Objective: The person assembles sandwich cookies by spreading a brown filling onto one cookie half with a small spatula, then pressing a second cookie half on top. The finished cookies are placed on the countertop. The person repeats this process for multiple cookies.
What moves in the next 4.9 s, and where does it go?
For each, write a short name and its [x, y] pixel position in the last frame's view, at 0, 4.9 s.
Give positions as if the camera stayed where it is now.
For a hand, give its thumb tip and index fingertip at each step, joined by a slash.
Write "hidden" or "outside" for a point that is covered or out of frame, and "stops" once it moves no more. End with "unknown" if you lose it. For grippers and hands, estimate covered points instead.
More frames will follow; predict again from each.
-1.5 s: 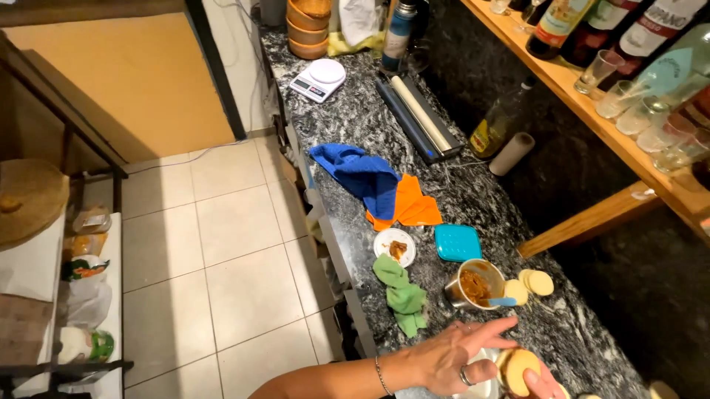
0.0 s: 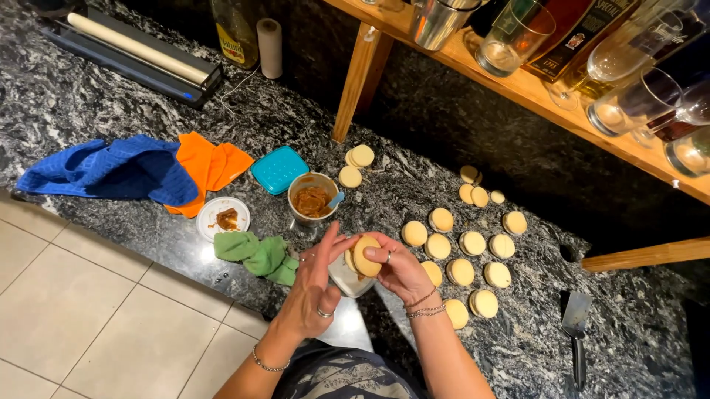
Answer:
filled sandwich cookie: [366, 256] [412, 234]
left hand: [332, 293]/[336, 224] [324, 256]/[362, 234]
right hand: [366, 252]/[357, 240] [421, 231]/[423, 220]

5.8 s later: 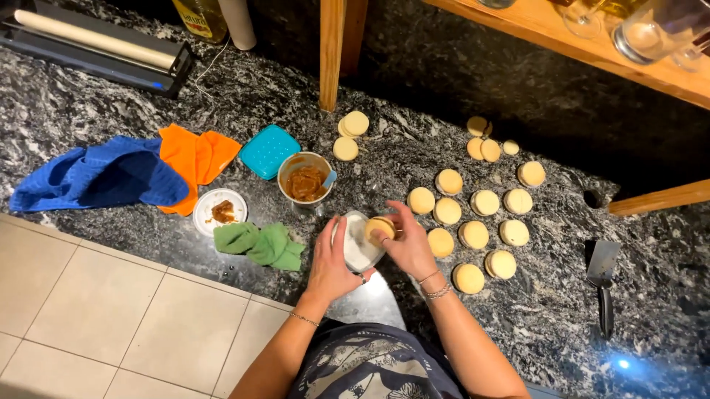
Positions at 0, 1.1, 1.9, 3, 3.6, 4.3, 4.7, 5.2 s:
filled sandwich cookie: [379, 231] [365, 248] [363, 247] [349, 259] [364, 252] [362, 248] [359, 252] [350, 251]
square container of white coating: [358, 242] [359, 256] [357, 258] [354, 255] [352, 257] [349, 263] stops
left hand: [372, 272]/[343, 217] [370, 291]/[347, 224] [370, 293]/[342, 227] [363, 290]/[338, 237] [368, 290]/[330, 238] [359, 297]/[332, 231] [355, 298]/[337, 226] [362, 296]/[337, 229]
right hand: [375, 234]/[388, 202] [360, 258]/[364, 218] [363, 258]/[369, 216] [349, 273]/[346, 233] [362, 262]/[368, 218] [362, 259]/[369, 215] [356, 263]/[364, 223] [351, 267]/[351, 226]

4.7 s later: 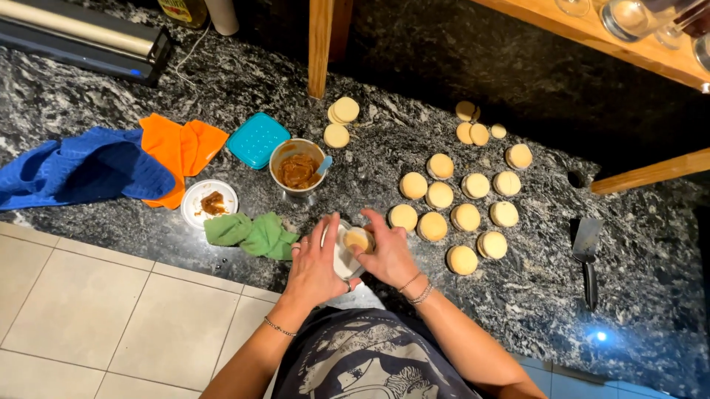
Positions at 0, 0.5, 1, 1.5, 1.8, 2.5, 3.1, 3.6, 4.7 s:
filled sandwich cookie: [357, 241] [348, 239] [352, 247] [355, 245] [348, 250] [351, 246] [379, 181] [385, 181] [385, 181]
green cloth: [251, 235] [251, 235] [251, 235] [251, 235] [251, 235] [251, 235] [251, 235] [231, 236] [280, 235]
left hand: [354, 286]/[334, 215] [361, 284]/[335, 218] [363, 283]/[332, 217] [362, 281]/[331, 217] [361, 281]/[330, 217] [364, 277]/[325, 220] [266, 243]/[208, 218] [157, 292]/[161, 249] [249, 305]/[213, 247]
right hand: [354, 252]/[360, 211] [349, 256]/[347, 215] [349, 254]/[347, 219] [360, 251]/[363, 224] [350, 260]/[353, 230] [350, 255]/[353, 216] [374, 188]/[376, 163] [263, 250]/[263, 248] [303, 214]/[301, 215]

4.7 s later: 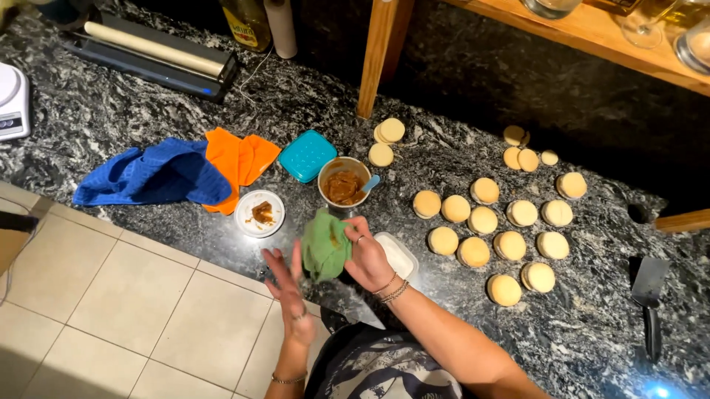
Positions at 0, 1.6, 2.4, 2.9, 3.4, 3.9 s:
tub of brown filling: [344, 183] [344, 183] [344, 183] [344, 183] [359, 191] [371, 200]
small light blue spatula: [369, 184] [369, 184] [369, 184] [369, 184] [372, 195] [385, 197]
pale round cookie half: [528, 160] hidden [464, 151] [399, 179] stops
golden round cookie half: [513, 157] [506, 159] [430, 164] stops
left hand: [297, 310]/[267, 251] [362, 276]/[341, 243] [435, 207]/[429, 178] [369, 222]/[315, 186] [358, 209]/[342, 170] [362, 208]/[362, 174]
right hand: [348, 228]/[346, 229] [498, 174]/[506, 152] [460, 152]/[454, 142] [403, 179]/[395, 161] [393, 196]/[382, 184] [404, 211]/[404, 207]

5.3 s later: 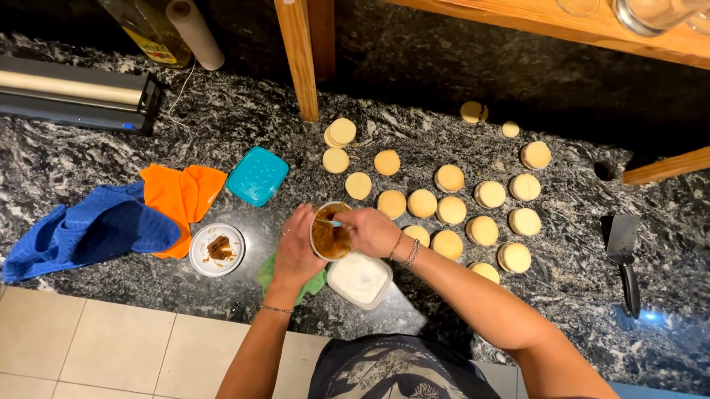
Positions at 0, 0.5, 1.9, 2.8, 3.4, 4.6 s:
tub of brown filling: [332, 232] [335, 230] [335, 241] [301, 220] stops
small light blue spatula: [335, 224] [336, 234] [334, 255] [371, 221] [458, 197] [422, 300]
pale round cookie half: [358, 185] [358, 185] [358, 185] [358, 185] [361, 187] [388, 292]
left hand: [331, 241]/[313, 212] [322, 255]/[310, 213] [339, 246]/[312, 225] [324, 256]/[263, 206] [357, 184]/[355, 177] [402, 326]/[390, 254]
right hand: [349, 231]/[335, 225] [344, 234]/[332, 233] [342, 262]/[334, 252] [384, 232]/[375, 216] [468, 209]/[459, 194] [472, 331]/[436, 295]

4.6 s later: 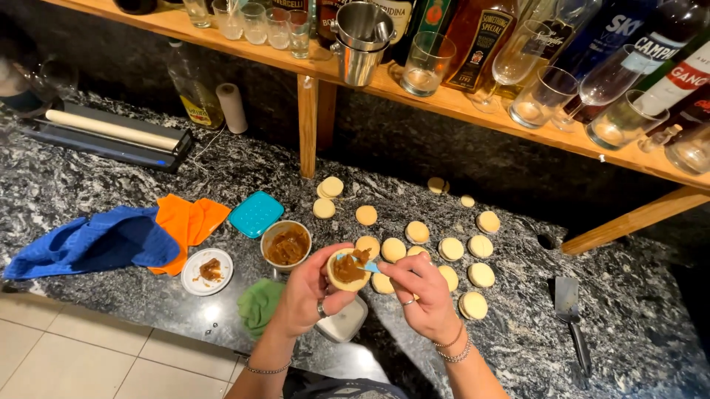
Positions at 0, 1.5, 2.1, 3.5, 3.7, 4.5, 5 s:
small light blue spatula: [369, 266] [396, 253] [386, 240] [363, 251] [350, 258] [372, 243] [364, 255]
pale round cookie half: [347, 270] [330, 258] [335, 267] [331, 243] [335, 242] [343, 270] [347, 277]
left hand: [355, 294]/[352, 247] [343, 285]/[324, 236] [344, 298]/[332, 242] [350, 264]/[314, 226] [350, 266]/[316, 225] [347, 301]/[345, 248] [348, 307]/[349, 251]
right hand: [404, 289]/[381, 267] [436, 253]/[415, 250] [409, 236]/[388, 241] [398, 276]/[382, 254] [384, 283]/[368, 262] [413, 251]/[384, 241] [408, 264]/[376, 252]

